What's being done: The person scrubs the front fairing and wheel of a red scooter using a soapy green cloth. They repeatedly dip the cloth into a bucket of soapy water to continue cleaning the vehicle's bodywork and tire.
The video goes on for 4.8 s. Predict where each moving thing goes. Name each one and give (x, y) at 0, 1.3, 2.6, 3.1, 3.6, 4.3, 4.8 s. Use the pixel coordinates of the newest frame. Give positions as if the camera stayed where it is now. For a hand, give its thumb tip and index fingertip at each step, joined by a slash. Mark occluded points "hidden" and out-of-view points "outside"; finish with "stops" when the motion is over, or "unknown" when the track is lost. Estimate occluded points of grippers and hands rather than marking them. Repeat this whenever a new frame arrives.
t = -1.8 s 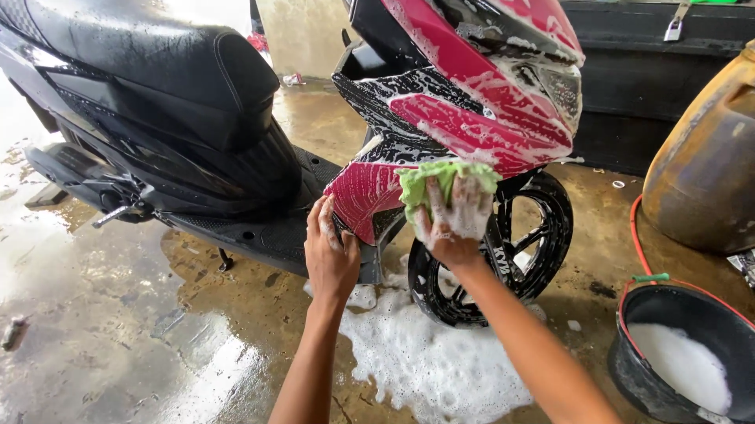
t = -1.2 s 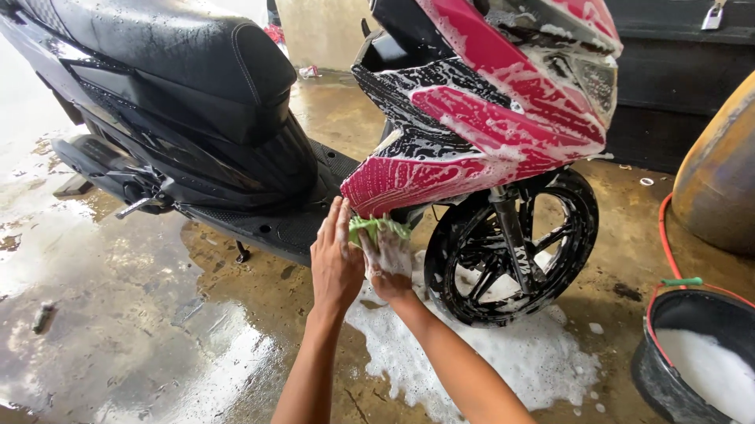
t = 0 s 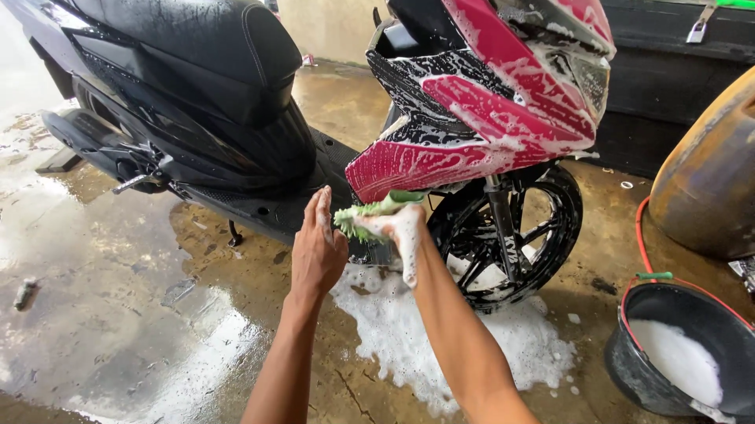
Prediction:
soapy green cloth: (373, 214) (462, 128) (498, 122) (527, 145) (554, 126) (560, 116) (597, 134)
left hand: (337, 236)/(329, 190) (388, 193)/(369, 151) (432, 200)/(419, 148) (431, 204)/(424, 148) (434, 208)/(428, 150) (450, 208)/(435, 148) (454, 207)/(439, 148)
right hand: (391, 200)/(404, 208) (422, 152)/(442, 115) (459, 149)/(465, 106) (486, 161)/(492, 129) (513, 134)/(535, 94) (507, 150)/(542, 116) (584, 133)/(610, 104)

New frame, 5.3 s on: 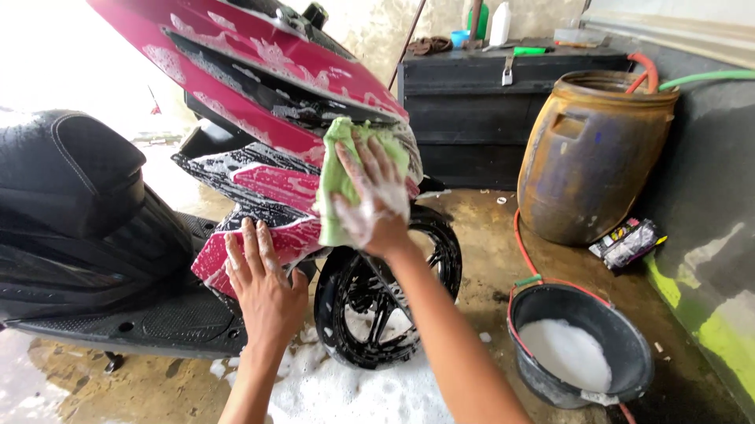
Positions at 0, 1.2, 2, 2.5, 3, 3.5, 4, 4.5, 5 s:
soapy green cloth: (360, 174) (406, 160) (374, 167) (378, 169) (399, 161) (363, 171) (401, 167) (355, 173) (392, 196)
right hand: (328, 190)/(338, 140) (379, 164)/(391, 132) (350, 171)/(361, 140) (353, 170)/(369, 141) (374, 167)/(377, 140) (337, 183)/(346, 149) (387, 170)/(391, 137) (332, 180)/(346, 139) (380, 197)/(392, 184)

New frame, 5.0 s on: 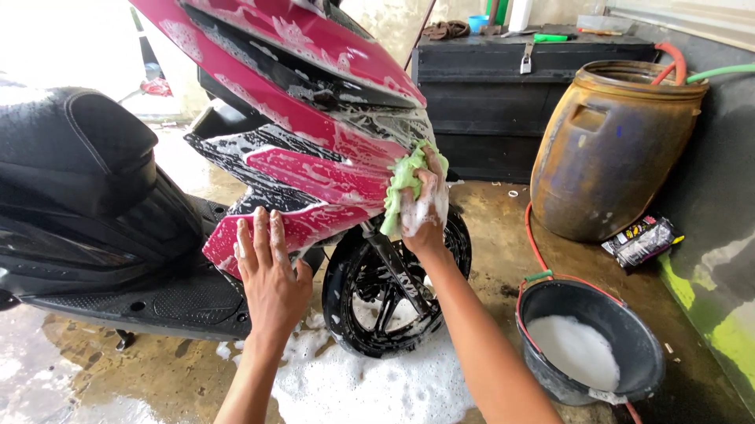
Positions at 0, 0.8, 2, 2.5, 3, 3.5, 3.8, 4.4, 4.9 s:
soapy green cloth: (410, 183) (404, 150) (419, 163) (402, 148) (382, 156) (388, 164) (424, 152) (352, 167) (430, 171)
right hand: (397, 182)/(411, 170) (398, 138)/(426, 112) (403, 171)/(412, 148) (368, 171)/(384, 131) (326, 166)/(341, 126) (347, 173)/(357, 137) (426, 138)/(445, 126) (312, 192)/(322, 141) (416, 164)/(432, 141)

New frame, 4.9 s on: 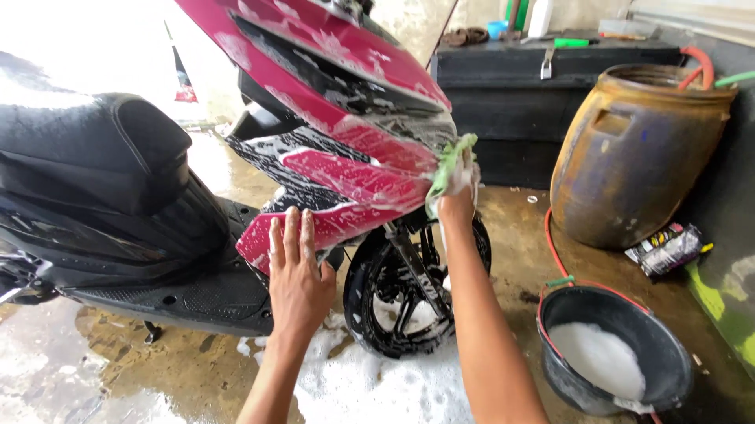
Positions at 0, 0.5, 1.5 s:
soapy green cloth: (451, 171) (398, 171) (401, 171)
right hand: (437, 164)/(453, 141) (371, 192)/(378, 149) (376, 178)/(374, 145)

